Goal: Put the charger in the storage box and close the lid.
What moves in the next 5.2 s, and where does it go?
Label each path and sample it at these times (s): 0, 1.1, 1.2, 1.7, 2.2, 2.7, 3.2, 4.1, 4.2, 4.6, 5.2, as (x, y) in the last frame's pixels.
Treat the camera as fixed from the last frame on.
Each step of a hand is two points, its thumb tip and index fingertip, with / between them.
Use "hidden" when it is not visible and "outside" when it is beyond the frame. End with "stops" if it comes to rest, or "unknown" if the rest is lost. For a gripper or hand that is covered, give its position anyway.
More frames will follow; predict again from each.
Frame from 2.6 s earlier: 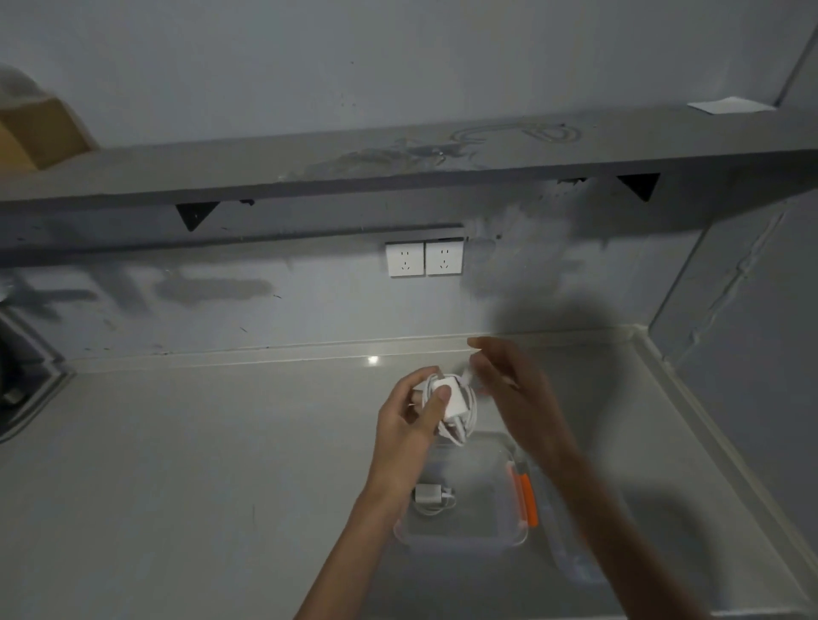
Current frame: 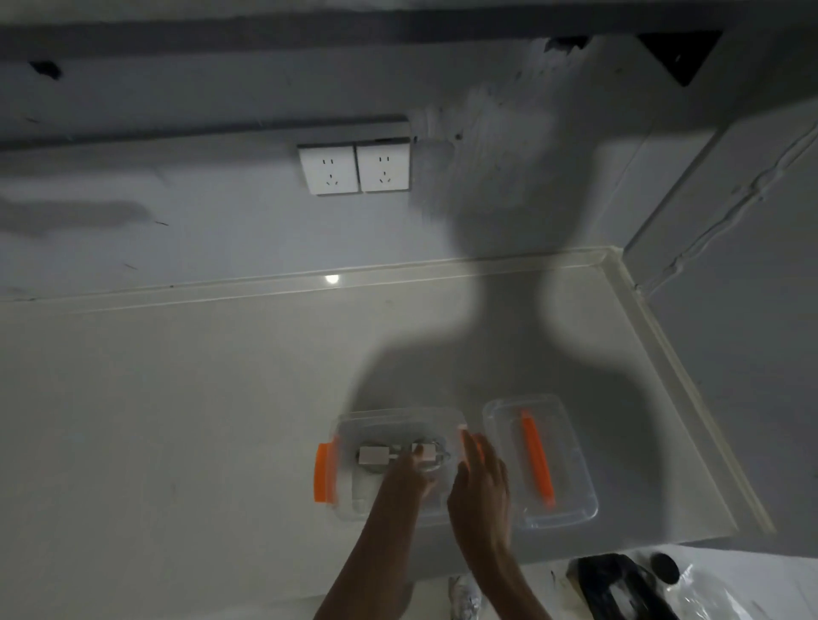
clear plastic lid with orange handle: (539, 460) (539, 460) (539, 460) (527, 458) (524, 419) (402, 389) (401, 429) (407, 441) (405, 445) (409, 451) (402, 453)

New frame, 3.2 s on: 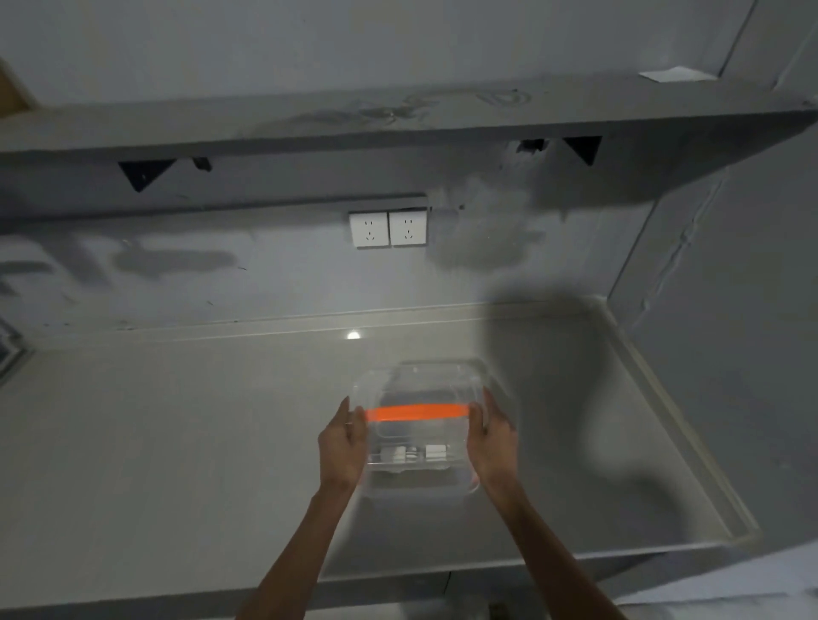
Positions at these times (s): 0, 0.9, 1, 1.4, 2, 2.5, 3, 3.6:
clear plastic lid with orange handle: (417, 414) (421, 435) stops
left hand: (355, 408)/(352, 398) (364, 439)/(368, 441) (362, 445)/(367, 443) (369, 437)/(363, 411) (398, 426)/(384, 402) (380, 446)/(362, 434) (367, 453)/(355, 428) (374, 451)/(355, 434)
right hand: (478, 404)/(484, 381) (478, 426)/(474, 416) (473, 432)/(475, 417) (472, 438)/(477, 415) (440, 423)/(449, 408) (451, 441)/(470, 432) (451, 433)/(476, 418) (454, 440)/(472, 415)

